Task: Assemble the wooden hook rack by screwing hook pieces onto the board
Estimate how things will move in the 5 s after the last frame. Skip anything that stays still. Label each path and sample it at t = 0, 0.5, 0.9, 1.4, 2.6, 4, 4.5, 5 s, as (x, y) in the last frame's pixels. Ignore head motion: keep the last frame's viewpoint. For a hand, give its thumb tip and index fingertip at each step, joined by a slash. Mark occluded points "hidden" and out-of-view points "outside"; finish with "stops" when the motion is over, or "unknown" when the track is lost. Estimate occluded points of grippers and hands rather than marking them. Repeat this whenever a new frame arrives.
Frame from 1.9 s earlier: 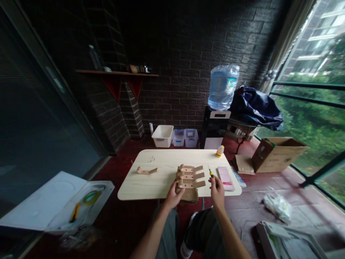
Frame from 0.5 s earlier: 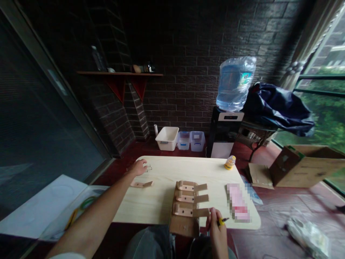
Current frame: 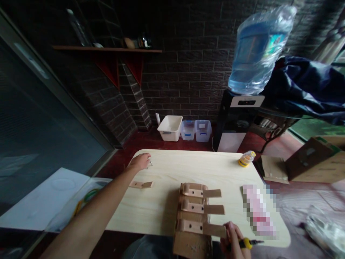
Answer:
yellow and black screwdriver: (247, 243) (244, 241) outside outside outside outside outside outside
small metal screw: hidden hidden (187, 161) outside outside outside outside outside
left hand: (151, 161)/(151, 158) (154, 156)/(155, 154) (189, 161)/(188, 159) outside outside outside/(208, 258) outside/(211, 254) outside/(211, 254)
right hand: (228, 225)/(226, 228) (228, 224)/(223, 229) (238, 250)/(228, 253) outside outside outside outside outside

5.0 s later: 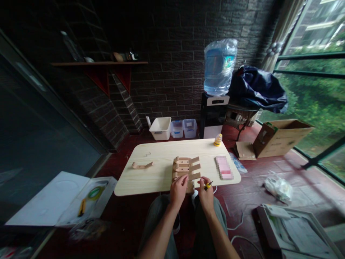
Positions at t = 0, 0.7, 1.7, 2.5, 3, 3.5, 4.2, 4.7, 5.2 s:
yellow and black screwdriver: (208, 186) (201, 185) (198, 184) (203, 185) (195, 169) (193, 171) (193, 173) (187, 174) (184, 173)
left hand: (187, 178)/(189, 176) (185, 179)/(188, 176) (185, 180)/(189, 177) (184, 181)/(187, 176) (184, 183)/(184, 177) (178, 183)/(175, 178) (184, 181)/(186, 180) stops
right hand: (202, 180)/(200, 179) (193, 181)/(194, 180) (192, 181)/(190, 181) (198, 182)/(198, 181) (199, 172)/(197, 169) (189, 172)/(189, 173) (190, 175)/(190, 174) (186, 176)/(185, 175) (184, 174)/(185, 174)

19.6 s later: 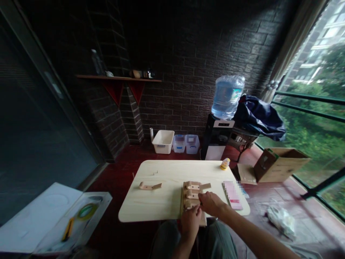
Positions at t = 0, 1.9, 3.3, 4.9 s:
yellow and black screwdriver: (201, 204) (208, 204) stops
left hand: (199, 211)/(200, 208) (205, 212)/(206, 211) stops
right hand: (203, 205)/(201, 200) (211, 206)/(207, 202) (209, 209)/(204, 203) (209, 206)/(208, 201)

